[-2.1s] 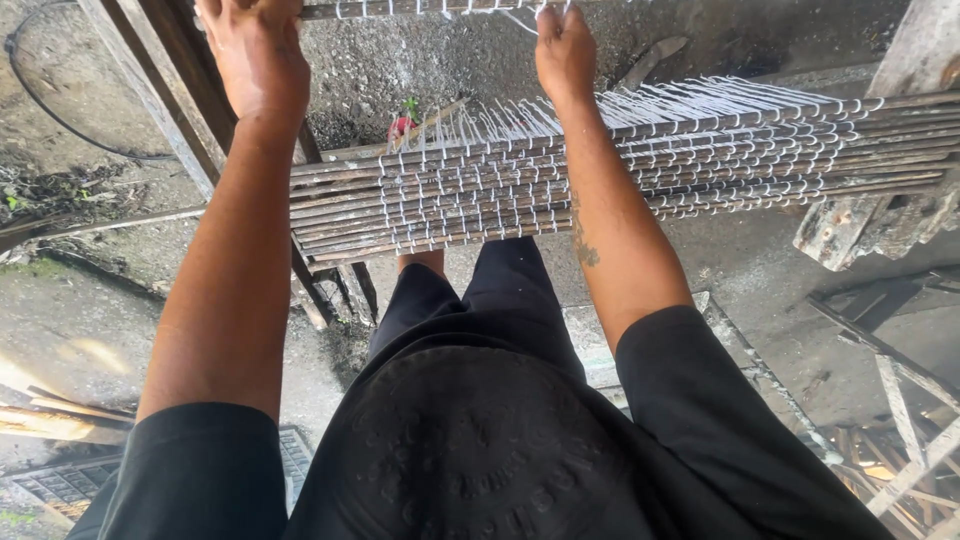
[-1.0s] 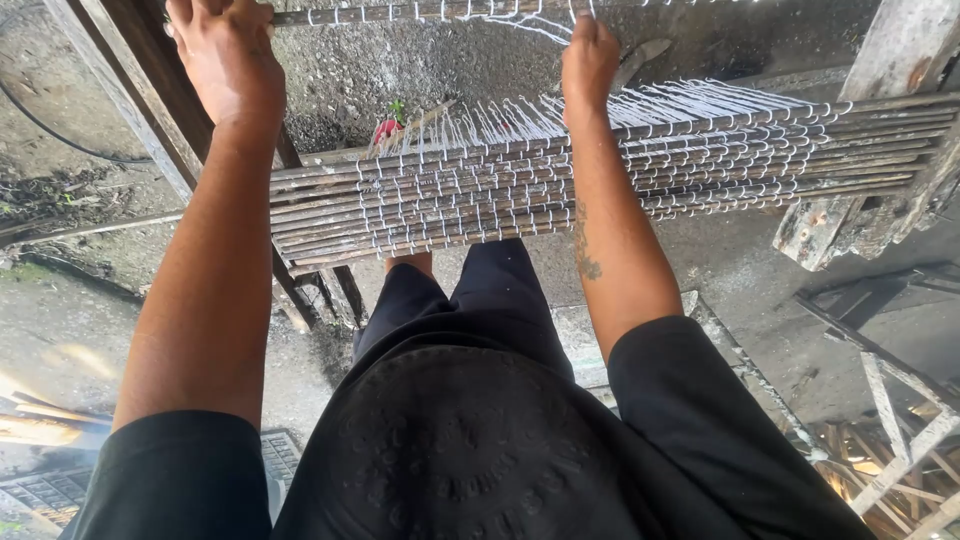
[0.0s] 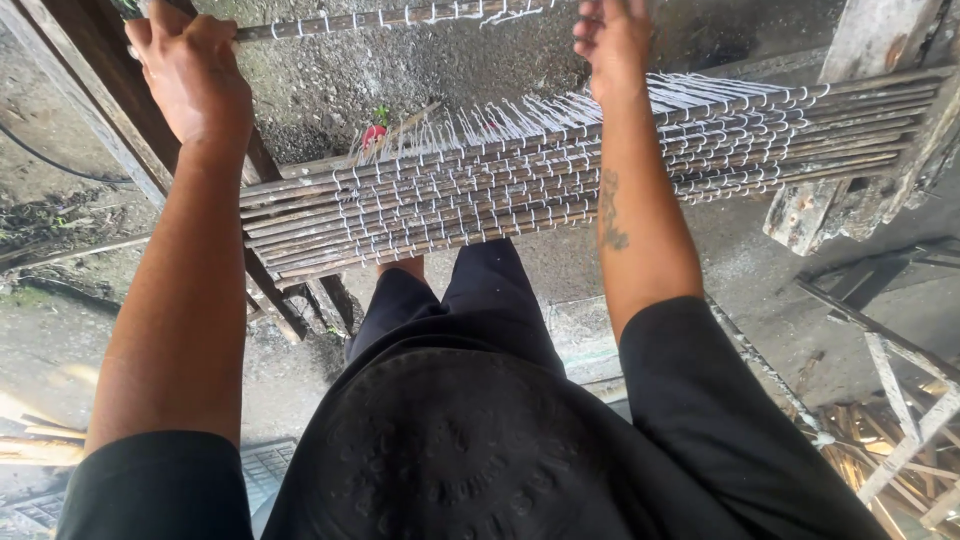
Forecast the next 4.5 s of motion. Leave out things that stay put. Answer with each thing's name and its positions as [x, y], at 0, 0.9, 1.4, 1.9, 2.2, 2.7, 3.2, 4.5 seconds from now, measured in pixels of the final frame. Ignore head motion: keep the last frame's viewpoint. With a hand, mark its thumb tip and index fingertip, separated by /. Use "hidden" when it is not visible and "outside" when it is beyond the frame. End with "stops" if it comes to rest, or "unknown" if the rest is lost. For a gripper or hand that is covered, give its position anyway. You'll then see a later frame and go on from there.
wooden rod hung with white strands: [502, 8] [528, 2] [553, 3] [551, 6] [539, 4] [534, 5] [556, 73] [541, 101]
left hand: [209, 48]/[228, 39] [215, 51]/[228, 32] [212, 52]/[225, 34] [219, 47]/[225, 32] [220, 47]/[230, 34] [214, 48]/[225, 35] [241, 105]/[252, 90] [289, 206]/[276, 150]
right hand: outside [566, 18]/[551, 32] [588, 35]/[612, 24] [624, 18]/[615, 34] [615, 10]/[609, 36] [628, 6]/[620, 12] [659, 288]/[652, 285] [698, 105]/[713, 61]

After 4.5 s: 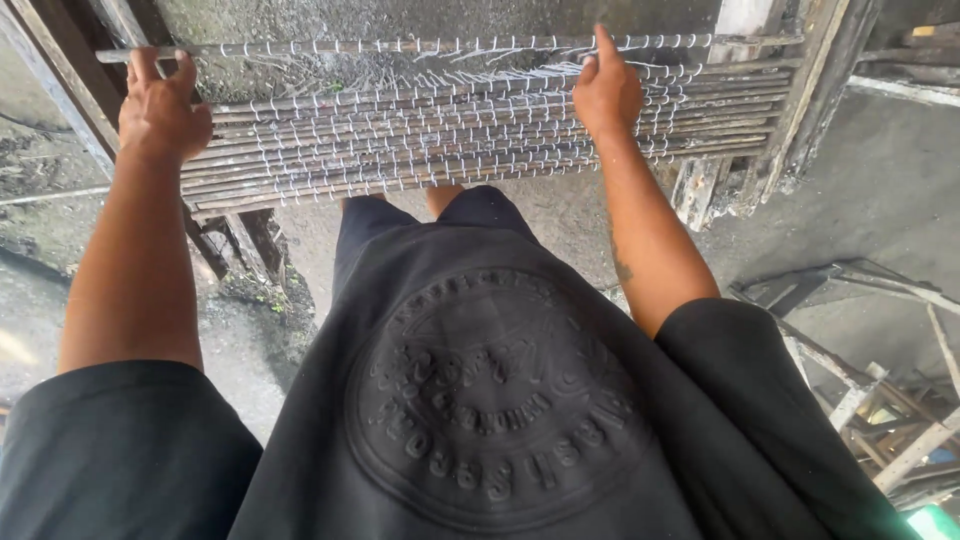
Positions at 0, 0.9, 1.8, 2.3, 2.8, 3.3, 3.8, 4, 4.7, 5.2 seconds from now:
wooden rod hung with white strands: [450, 45] [451, 46] [451, 47] [456, 48] [449, 47] [450, 45] [449, 46] [451, 46] [451, 42] [448, 68]
left hand: [196, 111]/[186, 55] [186, 130]/[197, 61] [180, 130]/[198, 58] [180, 131]/[194, 61] [182, 129]/[189, 59] [181, 128]/[189, 56] [177, 130]/[186, 57] [180, 127]/[188, 57] [175, 125]/[186, 58] [130, 54]/outside
right hand: [589, 62]/[600, 23] [626, 67]/[633, 29] [601, 70]/[593, 27] [635, 71]/[642, 26] [660, 62]/[664, 19] [650, 69]/[653, 29] [690, 62]/[704, 19] [686, 68]/[691, 24] [709, 79]/[716, 29] [692, 130]/[703, 107]

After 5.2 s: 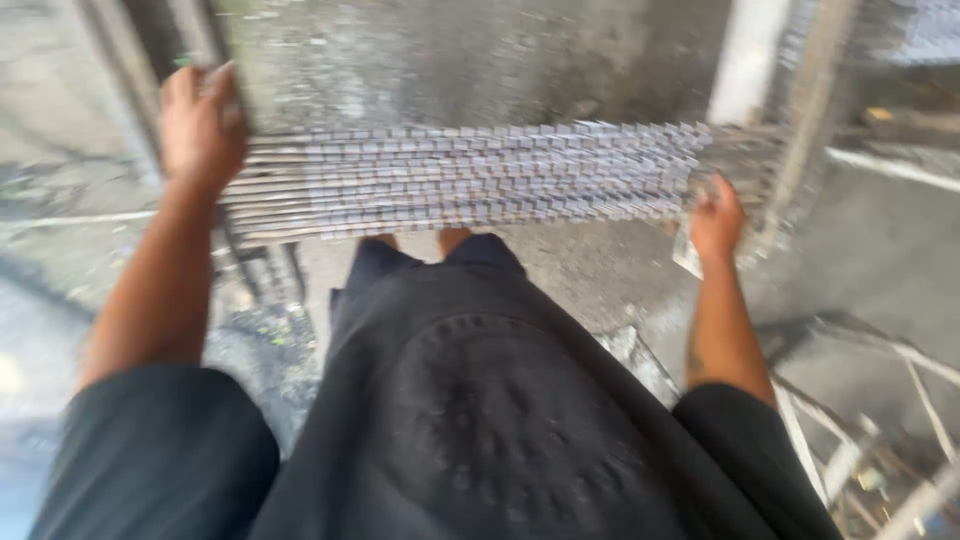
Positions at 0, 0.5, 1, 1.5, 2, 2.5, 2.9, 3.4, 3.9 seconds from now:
wooden rod hung with white strands: hidden outside [481, 45] [503, 91] [503, 62] outside outside outside outside
left hand: [231, 112]/[229, 66] outside [241, 47]/[245, 36] [258, 100]/[265, 88] [246, 75]/[254, 67] [223, 3]/outside outside outside outside
right hand: [701, 194]/[710, 175] [583, 359]/[581, 353] [562, 309]/[562, 296] [508, 248]/[506, 228] [379, 170]/[376, 140] [310, 6]/[298, 9] [286, 4]/[291, 40] [324, 28]/[341, 19] [327, 12]/[329, 37]

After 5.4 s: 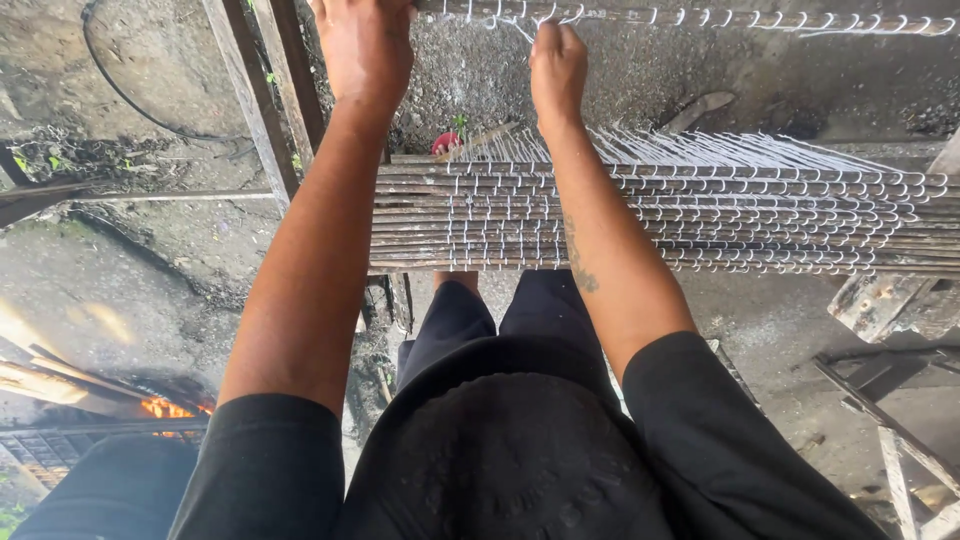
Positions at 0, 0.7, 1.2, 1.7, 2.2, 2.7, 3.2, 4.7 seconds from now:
wooden rod hung with white strands: [690, 18] [708, 14] [710, 18] [705, 18] [714, 13] [716, 17] [717, 12] hidden
left hand: [393, 2]/[409, 15] [397, 2]/[403, 9] [400, 5]/[402, 6] [392, 3]/[400, 5] [401, 5]/[402, 2] [398, 6]/[401, 1] [398, 2]/outside outside
right hand: [543, 35]/[541, 54] [589, 40]/[590, 31] [603, 37]/[593, 57] [604, 21]/[582, 48] [688, 32]/[688, 24] [658, 25]/[641, 52] [650, 54]/[662, 20] [710, 6]/[686, 38]

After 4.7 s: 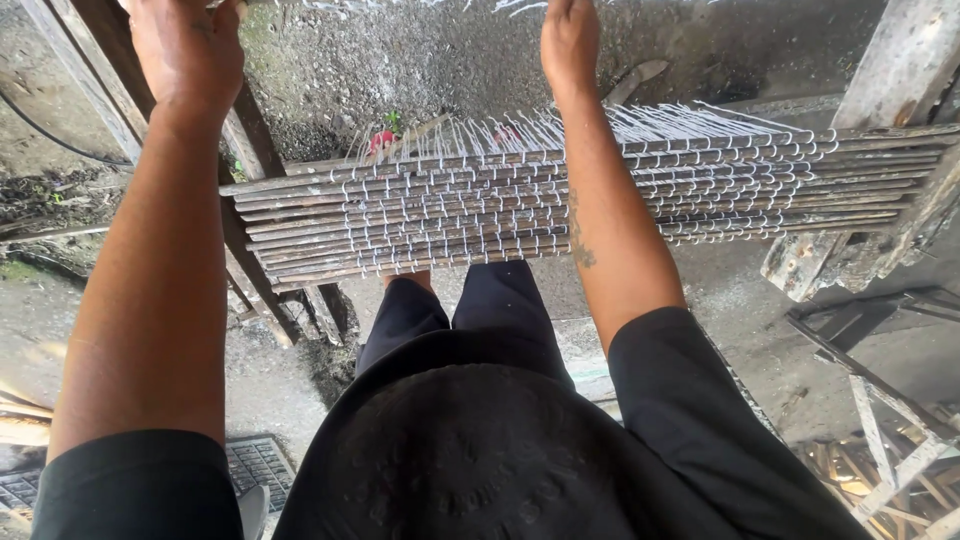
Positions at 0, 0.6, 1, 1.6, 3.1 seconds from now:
left hand: [223, 7]/[218, 9] [223, 4]/outside stops
right hand: outside/[554, 18] [626, 7]/[606, 15] [604, 7]/[592, 30] [688, 6]/[682, 0] [684, 14]/[675, 31]

